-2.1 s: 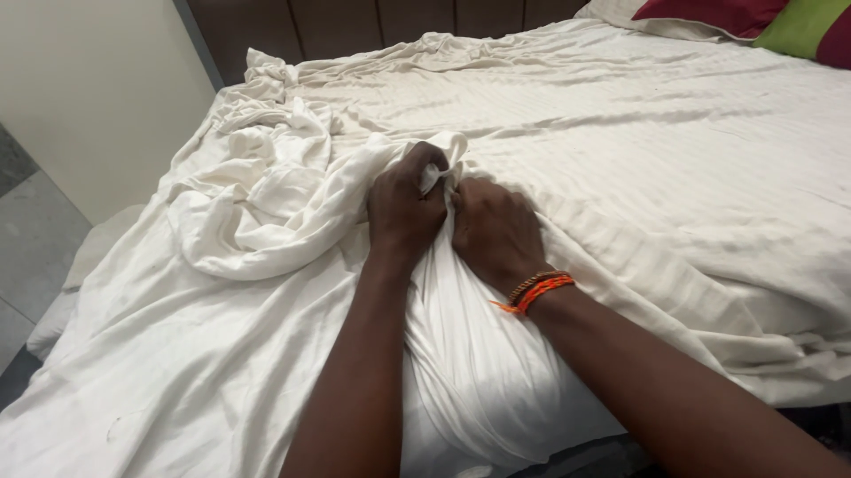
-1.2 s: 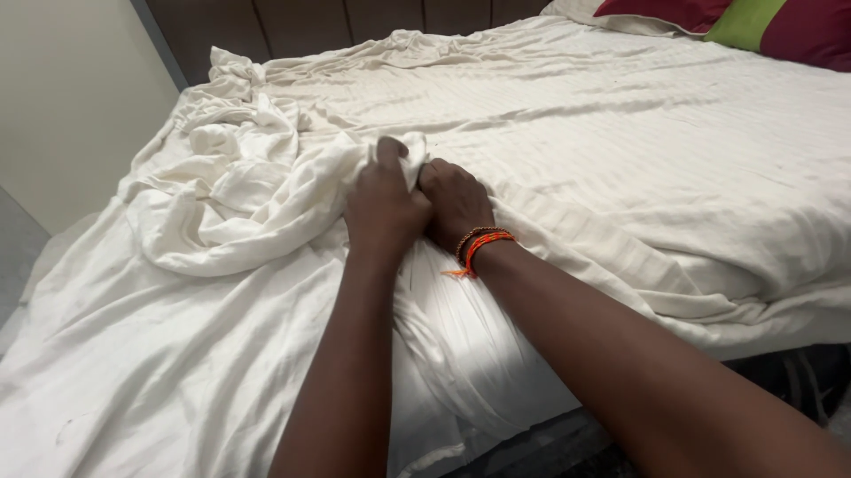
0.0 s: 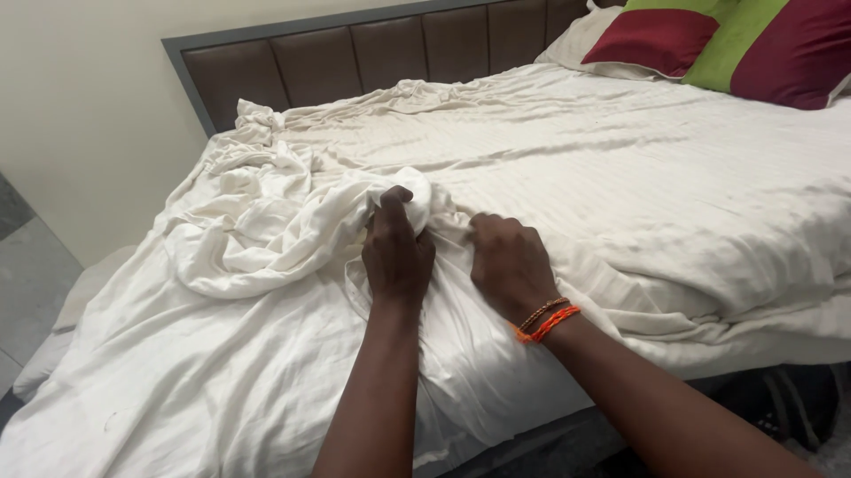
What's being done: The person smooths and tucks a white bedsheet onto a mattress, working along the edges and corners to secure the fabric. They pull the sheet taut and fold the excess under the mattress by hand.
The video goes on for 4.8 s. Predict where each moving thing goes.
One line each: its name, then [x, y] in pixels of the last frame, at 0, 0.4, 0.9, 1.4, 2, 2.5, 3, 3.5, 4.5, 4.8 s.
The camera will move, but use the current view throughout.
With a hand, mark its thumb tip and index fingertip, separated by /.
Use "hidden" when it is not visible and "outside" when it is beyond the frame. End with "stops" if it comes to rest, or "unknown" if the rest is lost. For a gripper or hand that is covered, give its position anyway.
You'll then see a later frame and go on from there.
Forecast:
white bedsheet: [445, 212] [441, 210] [441, 202] [444, 201] [443, 200] [440, 200] [448, 205] [448, 200] [520, 198] [536, 195]
left hand: [417, 222]/[407, 195] [403, 214]/[393, 191] [407, 221]/[405, 204] [409, 215]/[407, 201] [410, 210]/[406, 191] [407, 197]/[401, 181] [413, 195]/[387, 177] [417, 177]/[384, 163] [487, 232]/[486, 229] [516, 224]/[512, 203]
right hand: [479, 238]/[474, 236] [487, 189]/[492, 195] [457, 202]/[481, 208] [456, 201]/[481, 209] [456, 197]/[480, 205] [452, 200]/[482, 164] [503, 238]/[510, 236] [532, 203]/[534, 208] [511, 192]/[522, 230] [553, 182]/[553, 222]

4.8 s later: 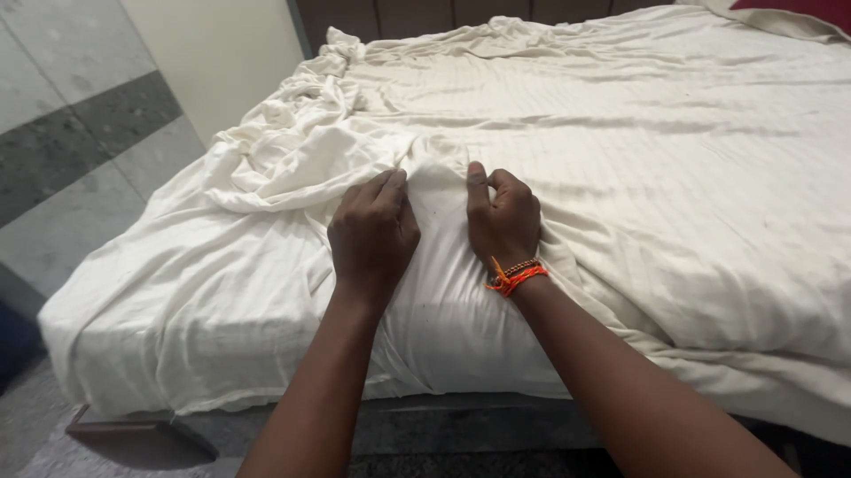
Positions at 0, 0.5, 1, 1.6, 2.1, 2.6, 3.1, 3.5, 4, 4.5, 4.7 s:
white bedsheet: [445, 173] [455, 177] [450, 181] [443, 172] [451, 177] [442, 182] [443, 177] [459, 196] [456, 216] [483, 256] [494, 256]
left hand: [398, 196]/[402, 176] [415, 180]/[394, 197] [425, 183]/[413, 198] [419, 178]/[413, 192] [419, 175]/[417, 187] [420, 169]/[413, 183] [420, 167]/[411, 179] [425, 201]/[405, 178] [453, 249]/[440, 209] [450, 237]/[440, 229] [451, 238]/[440, 232]
right hand: [473, 164]/[483, 205] [434, 218]/[458, 225] [433, 201]/[451, 210] [425, 191]/[445, 207] [426, 191]/[444, 206] [428, 186]/[447, 203] [427, 181]/[446, 196] [432, 176]/[454, 183] [407, 287]/[438, 269] [487, 383]/[471, 354] [516, 366]/[502, 340]

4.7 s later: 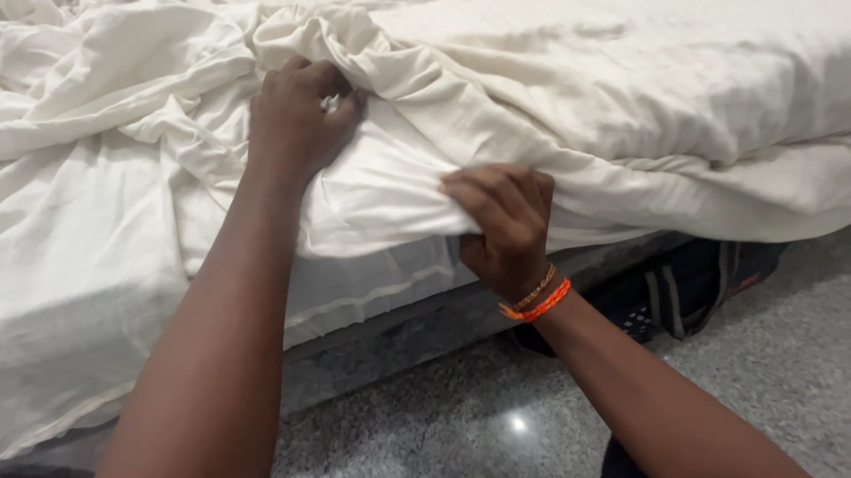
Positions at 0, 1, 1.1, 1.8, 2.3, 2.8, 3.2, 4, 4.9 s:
white bedsheet: [419, 100] [446, 68] [451, 69] [504, 81] [515, 75] [527, 78] [523, 70] [516, 72] [515, 65]
left hand: [362, 97]/[345, 95] [385, 137]/[394, 110] [387, 138]/[395, 110] [390, 137]/[399, 111] [395, 132]/[402, 111] [400, 130]/[409, 106] [394, 128]/[405, 103] [391, 123]/[401, 100] [425, 42]/[422, 29]
right hand: [465, 210]/[447, 183] [465, 172]/[476, 136] [470, 189]/[492, 143] [667, 206]/[582, 231] [544, 228]/[521, 243] [550, 237]/[541, 239] [606, 207]/[577, 207] [669, 193]/[648, 184] [709, 167]/[637, 154]

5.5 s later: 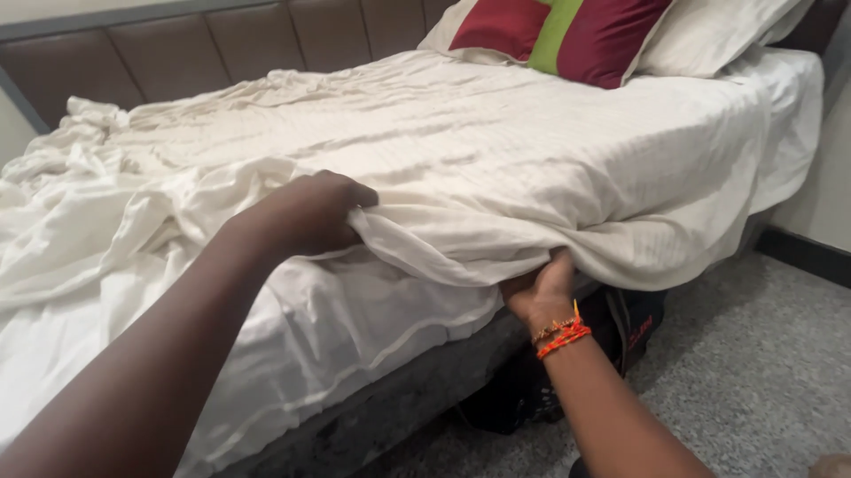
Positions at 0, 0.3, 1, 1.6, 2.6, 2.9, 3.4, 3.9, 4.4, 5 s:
white bedsheet: [392, 186] [392, 181] [393, 173] [416, 161] [426, 171] [413, 159] [405, 151] [413, 140] [436, 141] [429, 144]
left hand: [363, 247]/[372, 224] [364, 187]/[377, 165] [363, 130]/[376, 124] [427, 221]/[405, 161] [422, 197]/[427, 182] [421, 187]/[423, 170] [436, 196]/[435, 163] [420, 130]/[424, 125] [447, 201]/[459, 155] [452, 159]/[461, 149]
right hand: [553, 231]/[520, 219] [538, 238]/[512, 237] [547, 227]/[523, 218] [528, 224]/[512, 227] [472, 276]/[507, 262] [465, 260]/[486, 243] [489, 230]/[505, 200] [467, 252]/[500, 203] [475, 322]/[473, 313] [477, 290]/[505, 279]

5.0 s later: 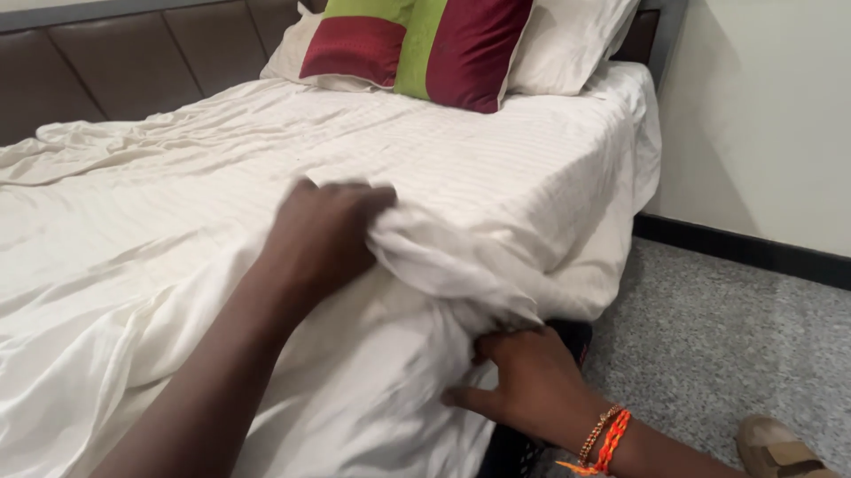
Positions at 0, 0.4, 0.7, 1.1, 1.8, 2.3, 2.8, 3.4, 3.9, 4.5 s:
white bedsheet: [339, 219] [350, 214] [354, 207] [352, 212] [361, 208] [355, 205] [375, 206] [380, 206] [378, 202] [377, 193]
left hand: [375, 234]/[383, 217] [402, 280]/[389, 178] [428, 281]/[428, 250] [428, 246]/[419, 223] [427, 270]/[414, 247] [437, 267]/[411, 243] [497, 292]/[497, 225] [510, 267]/[493, 212] [513, 262]/[485, 217] [484, 238]/[491, 211]
right hand: [451, 399]/[476, 367] [486, 357]/[488, 347] [474, 326]/[493, 312] [459, 370]/[457, 343] [490, 279]/[485, 294] [548, 236]/[549, 248] [536, 250]/[535, 212] [546, 246]/[566, 251] [529, 251]/[540, 239] [507, 278]/[507, 230]

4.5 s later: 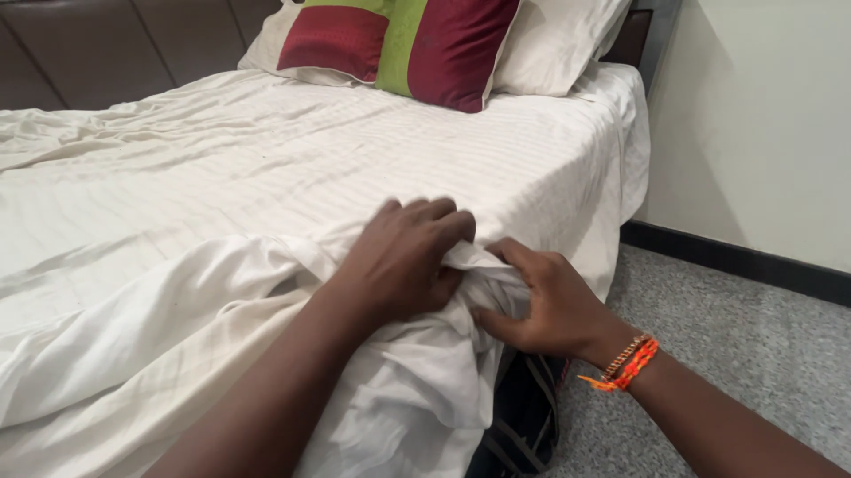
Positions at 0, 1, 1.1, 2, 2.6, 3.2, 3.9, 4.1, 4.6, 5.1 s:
white bedsheet: [332, 219] [320, 227] [320, 224] [349, 224] [327, 210] [315, 216] [309, 220] [309, 223] [307, 217] [307, 225]
left hand: [452, 272]/[461, 242] [467, 283]/[446, 244] [468, 303]/[445, 241] [307, 182]/[329, 149] [401, 295]/[379, 233] [380, 272]/[381, 215] [426, 261]/[422, 262] [445, 279]/[450, 279] [425, 299]/[424, 283] [466, 397]/[432, 381]
right hand: [477, 317]/[479, 262] [504, 271]/[504, 260] [515, 265]/[505, 260] [491, 265]/[504, 248] [499, 272]/[510, 263] [468, 274]/[480, 252] [484, 213]/[496, 181] [456, 232]/[470, 187] [484, 214]/[485, 179] [454, 243]/[452, 208]

